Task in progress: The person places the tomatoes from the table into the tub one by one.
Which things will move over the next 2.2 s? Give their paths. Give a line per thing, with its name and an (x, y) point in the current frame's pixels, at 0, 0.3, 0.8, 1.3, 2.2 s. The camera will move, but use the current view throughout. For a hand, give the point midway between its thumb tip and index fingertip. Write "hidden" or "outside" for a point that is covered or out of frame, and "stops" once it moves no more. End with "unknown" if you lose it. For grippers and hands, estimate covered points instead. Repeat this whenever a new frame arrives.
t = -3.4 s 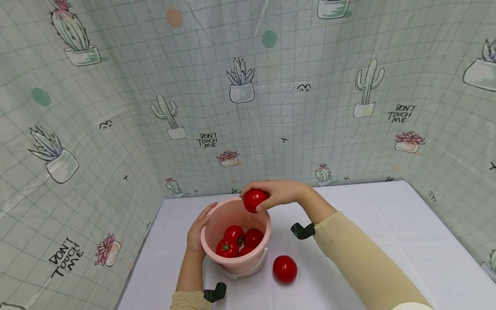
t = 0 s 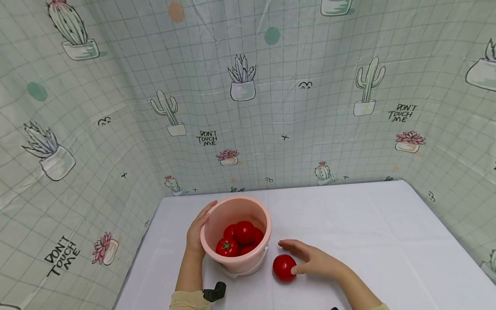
red tomato: (284, 268) (284, 268) (284, 267) (285, 264) (283, 216)
right hand: (286, 252) (286, 257) (285, 262) (286, 259) (285, 215)

